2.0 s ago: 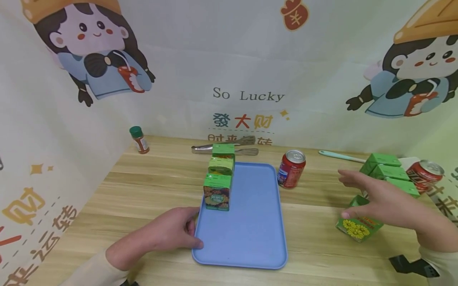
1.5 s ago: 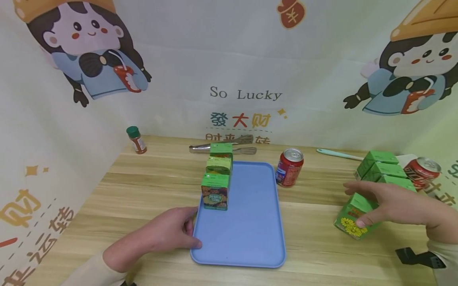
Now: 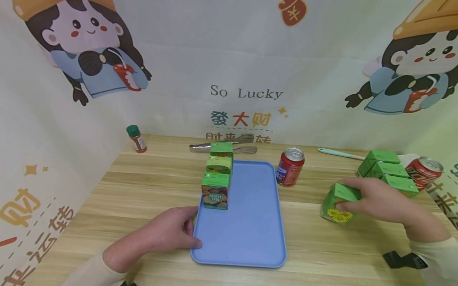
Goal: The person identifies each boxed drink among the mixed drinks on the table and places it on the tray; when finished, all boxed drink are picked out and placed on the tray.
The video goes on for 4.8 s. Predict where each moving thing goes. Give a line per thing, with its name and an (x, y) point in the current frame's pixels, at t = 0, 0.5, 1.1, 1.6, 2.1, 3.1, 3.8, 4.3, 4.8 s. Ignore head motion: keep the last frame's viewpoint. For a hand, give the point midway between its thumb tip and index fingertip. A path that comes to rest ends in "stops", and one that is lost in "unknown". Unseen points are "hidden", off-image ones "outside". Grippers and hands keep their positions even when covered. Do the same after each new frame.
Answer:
green juice box with yellow flowers: (340, 203) (330, 198) (323, 196) (322, 195) (322, 195) (289, 194) (257, 173) (251, 167) (251, 164)
right hand: (320, 193) (312, 185) (303, 182) (306, 182) (306, 182) (275, 179) (246, 160) (240, 154) (241, 152)

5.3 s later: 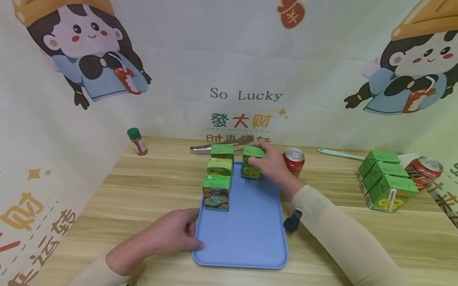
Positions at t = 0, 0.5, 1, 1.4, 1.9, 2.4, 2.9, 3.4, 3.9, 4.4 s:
right hand: (242, 152) (242, 150) (241, 151) (239, 150) (242, 148) (247, 152) (256, 161) (283, 172) (326, 170) (357, 167)

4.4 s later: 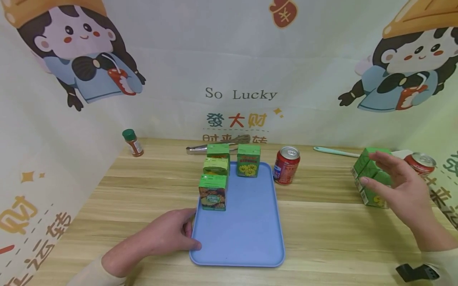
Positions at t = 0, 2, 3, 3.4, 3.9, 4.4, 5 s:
green juice box with straw: (380, 191) (387, 193) (385, 194) (382, 195) (365, 196) (340, 193) (306, 187)
right hand: (352, 164) (371, 175) (368, 181) (365, 182) (349, 183) (328, 181) (293, 176)

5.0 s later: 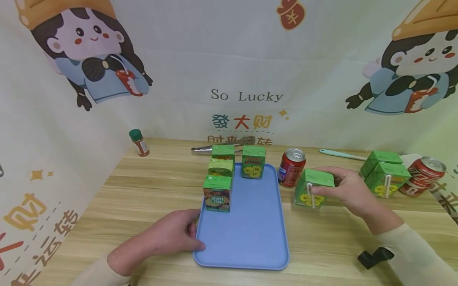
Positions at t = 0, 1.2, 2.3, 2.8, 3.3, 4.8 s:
green juice box with straw: (313, 189) (266, 183) (253, 178) stops
right hand: (299, 179) (254, 173) (241, 168) (240, 168) (241, 167) (279, 165)

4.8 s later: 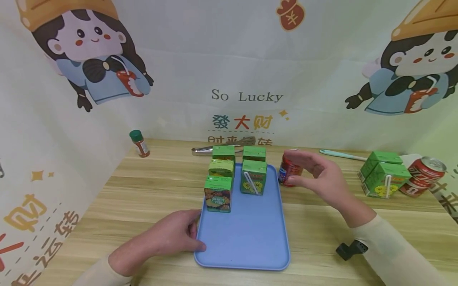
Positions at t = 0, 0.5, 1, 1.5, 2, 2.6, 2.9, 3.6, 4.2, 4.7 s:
right hand: (279, 165) (312, 163) (339, 163) (362, 160) (367, 164) (369, 166) (369, 167) (369, 168) stops

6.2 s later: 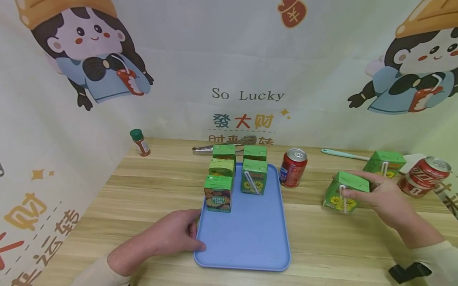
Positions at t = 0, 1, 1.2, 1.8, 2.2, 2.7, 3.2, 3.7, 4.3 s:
green juice box with straw: (346, 193) (306, 198) (298, 198) (276, 198) (266, 198) (259, 197) stops
right hand: (328, 179) (292, 185) (282, 185) (262, 186) (252, 187) (245, 186) (246, 185) (250, 188) (255, 184)

